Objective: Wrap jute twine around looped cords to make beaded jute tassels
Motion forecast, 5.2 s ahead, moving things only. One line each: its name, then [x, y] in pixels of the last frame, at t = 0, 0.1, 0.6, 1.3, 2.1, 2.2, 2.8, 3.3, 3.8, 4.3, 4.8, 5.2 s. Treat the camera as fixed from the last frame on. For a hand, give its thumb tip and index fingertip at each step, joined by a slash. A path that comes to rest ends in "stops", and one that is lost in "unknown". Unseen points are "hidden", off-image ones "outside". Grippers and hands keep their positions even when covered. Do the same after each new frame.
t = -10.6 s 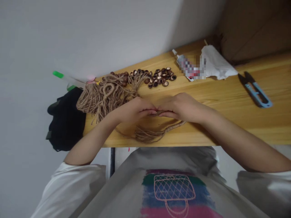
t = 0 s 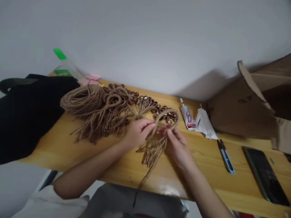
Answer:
twine-wrapped jute cord loop: [161, 133] [162, 133] [165, 141] [160, 146] [160, 149] [160, 150] [162, 145] [162, 133] [176, 124] [214, 136] [242, 162] [247, 167]
left hand: [154, 125]/[155, 128] [154, 126]/[156, 128] [160, 135]/[155, 141] [164, 143]/[151, 147] [167, 145]/[151, 149] [167, 145]/[151, 149] [164, 141]/[150, 146] [161, 130]/[153, 136] [181, 120]/[166, 126] [230, 141]/[183, 130] unknown
right hand: [169, 130]/[164, 127] [166, 130]/[162, 128] [174, 129]/[177, 117] [173, 133]/[171, 128] [171, 134]/[171, 133] [171, 134]/[171, 133] [171, 132]/[171, 126] [161, 132]/[162, 136] [176, 122]/[175, 130] [250, 145]/[198, 118] unknown

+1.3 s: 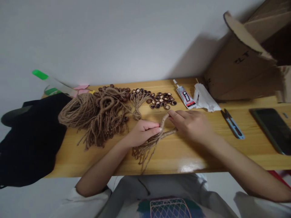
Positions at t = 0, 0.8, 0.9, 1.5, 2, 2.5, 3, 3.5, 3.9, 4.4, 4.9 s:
twine-wrapped jute cord loop: [161, 133] [161, 136] [162, 136] [163, 132] [160, 121] [166, 108] [194, 111] [219, 130] [225, 134] [212, 46] hidden
left hand: [163, 129]/[151, 136] [166, 130]/[153, 138] [166, 131]/[152, 138] [163, 128]/[151, 135] [158, 117]/[153, 125] [167, 103]/[157, 113] [201, 113]/[167, 113] unknown
right hand: [171, 118]/[169, 113] [169, 119]/[171, 118] [169, 118]/[170, 117] [169, 117]/[168, 111] [158, 120]/[161, 123] [165, 106]/[167, 114] unknown

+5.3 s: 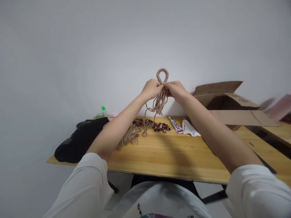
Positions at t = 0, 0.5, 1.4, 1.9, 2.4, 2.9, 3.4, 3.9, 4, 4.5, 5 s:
twine-wrapped jute cord loop: [162, 87] [162, 88] [164, 100] [166, 105] [167, 112] [173, 120] [172, 125] stops
left hand: [162, 86]/[159, 91] [163, 86]/[160, 92] [163, 100]/[162, 105] [163, 106]/[161, 111] [164, 111]/[159, 115] [172, 118]/[166, 125] [168, 125]/[163, 132] [171, 124]/[166, 128] [171, 123]/[166, 125] [172, 123]/[168, 122] [173, 122]/[169, 123]
right hand: [163, 85]/[164, 88] [160, 85]/[163, 89] [160, 101]/[161, 100] [162, 103]/[163, 105] [163, 108]/[167, 113] [172, 115]/[171, 124] [172, 121]/[172, 130] [166, 120]/[171, 129] [166, 120]/[170, 129] [168, 121]/[169, 130] [169, 121]/[169, 129]

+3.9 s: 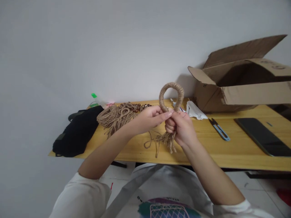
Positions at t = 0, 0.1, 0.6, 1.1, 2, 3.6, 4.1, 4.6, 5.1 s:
twine-wrapped jute cord loop: [170, 113] [170, 112] [171, 112] [172, 111] [163, 105] [103, 79] [94, 88] [113, 82] [114, 75]
white tissue: [196, 111] [196, 111] [196, 111] [196, 111] [196, 111] [141, 131] [110, 140] [154, 139] outside
left hand: [173, 114]/[166, 118] [174, 112]/[167, 113] [175, 112]/[169, 109] [177, 110]/[171, 111] [169, 104]/[164, 105] [91, 62]/[95, 69] [81, 75]/[88, 81] [99, 67]/[104, 73] [108, 64]/[112, 71]
right hand: [167, 109]/[173, 119] [167, 109]/[172, 119] [169, 110]/[171, 120] [171, 109]/[171, 118] [165, 107]/[158, 107] [148, 141]/[145, 134] [113, 144]/[113, 141] [159, 145]/[158, 138] [274, 184]/[248, 161]

